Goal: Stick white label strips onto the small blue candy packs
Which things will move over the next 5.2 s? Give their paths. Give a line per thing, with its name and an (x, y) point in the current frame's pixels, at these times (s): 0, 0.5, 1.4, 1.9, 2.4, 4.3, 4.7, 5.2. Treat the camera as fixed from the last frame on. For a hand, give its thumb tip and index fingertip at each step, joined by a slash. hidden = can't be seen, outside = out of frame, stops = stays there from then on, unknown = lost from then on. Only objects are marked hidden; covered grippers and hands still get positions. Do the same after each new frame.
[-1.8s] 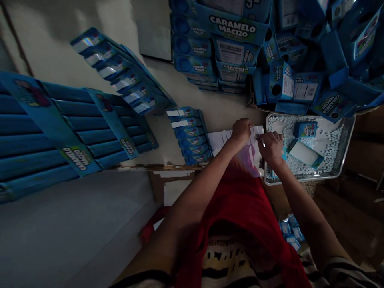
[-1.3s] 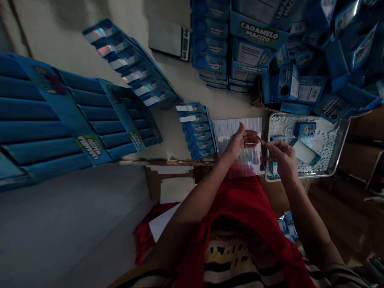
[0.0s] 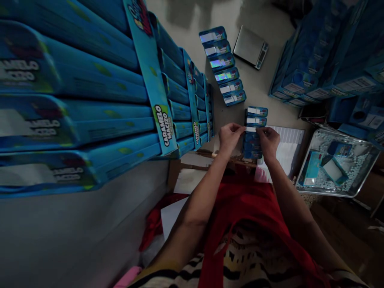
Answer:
sheet of label strips: (283, 154) (283, 154) (283, 154) (283, 154) (283, 154) (289, 156) (297, 161) (298, 164)
left hand: (245, 127)/(242, 129) (247, 126)/(240, 129) (248, 142)/(241, 145) (243, 136)/(239, 138) (246, 136)/(241, 138) (278, 150)/(271, 138) (280, 148)/(281, 142) (284, 156)/(281, 151)
right hand: (258, 127)/(258, 131) (258, 128)/(268, 129) (258, 141)/(267, 138) (257, 136)/(265, 133) (257, 136)/(266, 133) (304, 157)/(305, 155) (313, 158)/(318, 146) (313, 163)/(311, 153)

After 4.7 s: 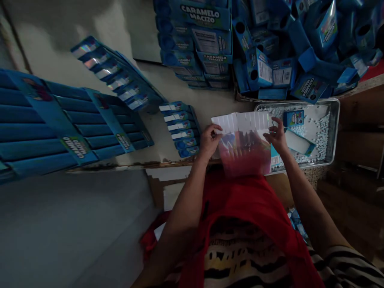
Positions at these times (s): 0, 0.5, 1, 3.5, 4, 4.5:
white label strip: hidden hidden hidden hidden (214, 142) (186, 147)
left hand: (223, 135)/(222, 129) (231, 143)/(229, 138) (231, 136)/(229, 136) unknown
right hand: (264, 135)/(269, 120) (263, 140)/(264, 131) (263, 133)/(263, 130) (226, 146)/(226, 147) (211, 141)/(221, 144) (186, 144)/(195, 147)

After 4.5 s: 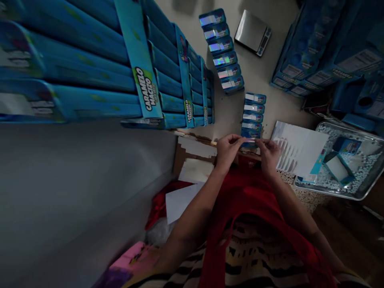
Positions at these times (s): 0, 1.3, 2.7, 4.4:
left hand: (246, 137)/(242, 140) (243, 131)/(241, 131) (240, 141)/(238, 143) (244, 65)/(229, 47)
right hand: (257, 138)/(257, 142) (252, 132)/(262, 136) (251, 142)/(259, 142) (262, 73)/(260, 69)

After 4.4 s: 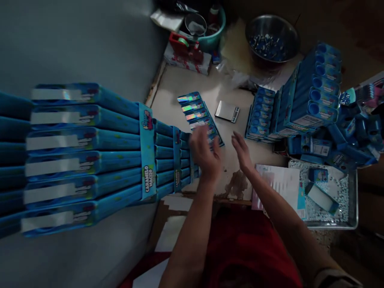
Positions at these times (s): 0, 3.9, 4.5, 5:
sheet of label strips: (277, 188) (279, 183) (272, 180) (272, 180)
white label strip: hidden (282, 193) (266, 193) (232, 155)
white label strip: hidden hidden (279, 218) (243, 168)
left hand: (219, 139)/(208, 130) (271, 171)/(263, 166) (262, 185)/(255, 185) (227, 151)/(223, 154)
right hand: (233, 140)/(233, 134) (286, 196)/(287, 200) (272, 193)/(274, 197) (239, 153)/(241, 157)

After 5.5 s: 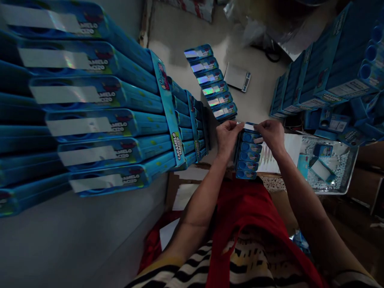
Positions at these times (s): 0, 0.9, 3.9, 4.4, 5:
sheet of label strips: (282, 154) (282, 154) (274, 153) (282, 160) (284, 160)
white label strip: (258, 140) (264, 142) (245, 140) stops
left hand: (245, 122)/(239, 126) (259, 140)/(255, 142) unknown
right hand: (255, 126)/(257, 130) (260, 120)/(271, 128) (280, 138)/(276, 131) (288, 143)/(281, 140) (285, 154)/(282, 150)

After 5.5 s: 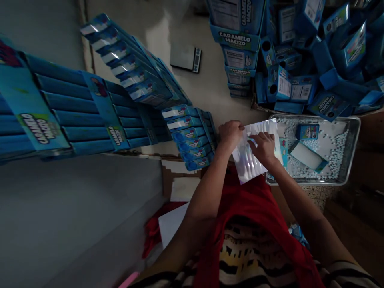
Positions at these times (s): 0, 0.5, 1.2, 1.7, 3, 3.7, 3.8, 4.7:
sheet of label strips: (254, 150) (250, 140) stops
white label strip: (252, 141) (256, 147) (177, 138) (177, 136) stops
white label strip: hidden hidden (205, 150) (204, 149) (187, 149) (195, 145) (197, 144) (185, 146)
left hand: (242, 128)/(243, 130) (245, 123)/(251, 134) (168, 137)/(170, 143) (164, 134)/(170, 139) (166, 150)/(166, 157) (179, 144)/(183, 147) (181, 143)/(184, 145) (242, 121)/(245, 122)
right hand: (251, 139)/(250, 137) (258, 147)/(265, 149) (183, 132)/(193, 137) (186, 130)/(193, 135) (182, 146)/(198, 139) (192, 140)/(204, 135) (192, 140)/(204, 134) (257, 131)/(253, 122)

